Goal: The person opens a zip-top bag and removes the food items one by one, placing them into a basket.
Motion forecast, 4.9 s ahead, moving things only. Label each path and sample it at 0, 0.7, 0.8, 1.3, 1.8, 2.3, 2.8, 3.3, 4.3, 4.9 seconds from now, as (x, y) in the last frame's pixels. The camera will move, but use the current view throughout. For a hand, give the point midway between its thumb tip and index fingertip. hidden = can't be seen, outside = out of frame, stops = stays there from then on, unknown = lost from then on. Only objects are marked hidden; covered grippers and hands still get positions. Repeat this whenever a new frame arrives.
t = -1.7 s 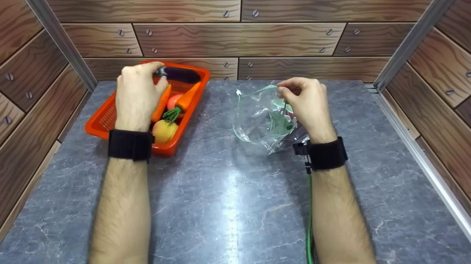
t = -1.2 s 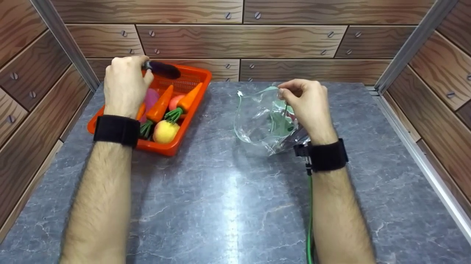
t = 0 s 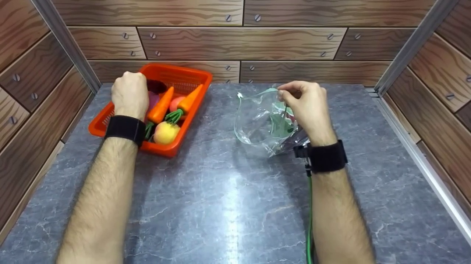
dark purple eggplant: (156, 87) (180, 93) (171, 98) stops
clear zip-top bag: (269, 122) (269, 123) (269, 123) (269, 123) (270, 123) (271, 123) (274, 122) (275, 122) (277, 125) (280, 127)
left hand: (148, 88) (165, 94) (171, 93) (205, 84) (237, 94) (261, 111) (272, 125) (274, 136) (279, 147) (285, 150)

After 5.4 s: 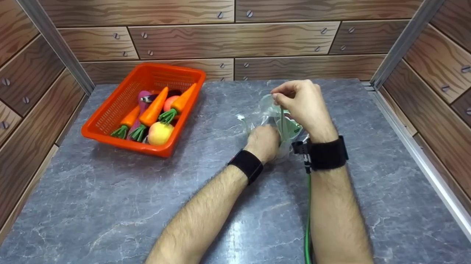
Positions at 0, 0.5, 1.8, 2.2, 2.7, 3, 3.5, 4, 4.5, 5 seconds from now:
dark purple eggplant: hidden hidden (277, 124) (272, 121) (263, 113) (258, 110) (247, 100) (229, 89) (202, 76) (174, 72)
clear zip-top bag: (274, 123) (275, 124) (276, 123) (276, 123) (274, 122) (274, 121) (273, 118) (271, 113) stops
left hand: (281, 146) (278, 140) (273, 131) (266, 129) (255, 121) (249, 119) (236, 108) (218, 100) (194, 87) (172, 81)
right hand: (279, 100) (280, 99) (285, 93) (285, 90) (285, 89) stops

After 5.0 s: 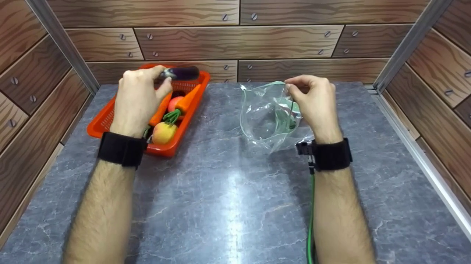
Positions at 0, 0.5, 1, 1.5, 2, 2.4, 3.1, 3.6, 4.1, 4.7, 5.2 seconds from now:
dark purple eggplant: (180, 73) (154, 74) (135, 81) (130, 91) (130, 97) (130, 105) (134, 109) (137, 113) stops
clear zip-top bag: (274, 117) (273, 118) (272, 118) (272, 118) (272, 118) (272, 118) (271, 118) (270, 118) (270, 116) (267, 118) (261, 122)
left hand: (178, 82) (153, 83) (135, 87) (131, 96) (127, 104) (127, 118) (160, 99) (213, 98) (261, 117) (275, 126) (279, 129)
right hand: (291, 89) (290, 89) (290, 90) (289, 91) (289, 90) (289, 91) (288, 90) (286, 89) (283, 88) (273, 90) (265, 96)

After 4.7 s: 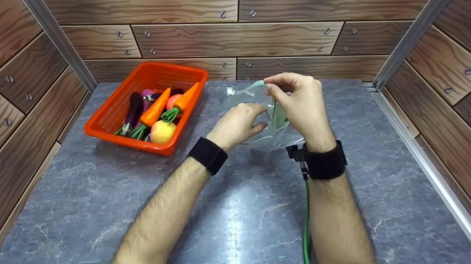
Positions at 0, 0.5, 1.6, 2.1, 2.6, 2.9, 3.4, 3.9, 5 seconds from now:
red bell pepper: hidden hidden hidden hidden hidden (277, 123) (271, 118) (254, 104) (169, 84)
clear zip-top bag: (266, 117) (260, 120) (273, 117) stops
right hand: (272, 88) (264, 94) (281, 89) (284, 87) (284, 87) (287, 86) (292, 83) stops

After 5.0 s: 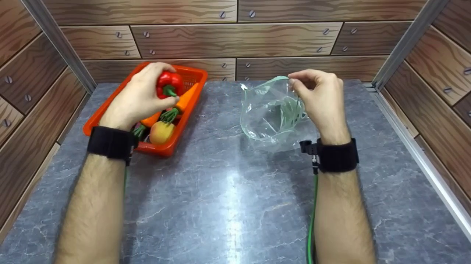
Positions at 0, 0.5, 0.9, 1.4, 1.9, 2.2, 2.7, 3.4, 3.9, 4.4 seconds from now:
red bell pepper: (169, 84) (144, 98) (137, 107) (140, 113) (140, 129) (135, 128) stops
clear zip-top bag: (274, 115) (274, 115) (273, 115) (274, 115) (273, 115) (273, 115) (271, 116) (266, 115) (272, 121) (322, 96)
left hand: (184, 91) (160, 103) (152, 113) (156, 118) (160, 113) (164, 110) (184, 96) (222, 108) (229, 108) (229, 108)
right hand: (294, 84) (294, 84) (294, 84) (294, 84) (294, 84) (293, 85) (290, 86) (282, 92) (292, 95) (343, 66)

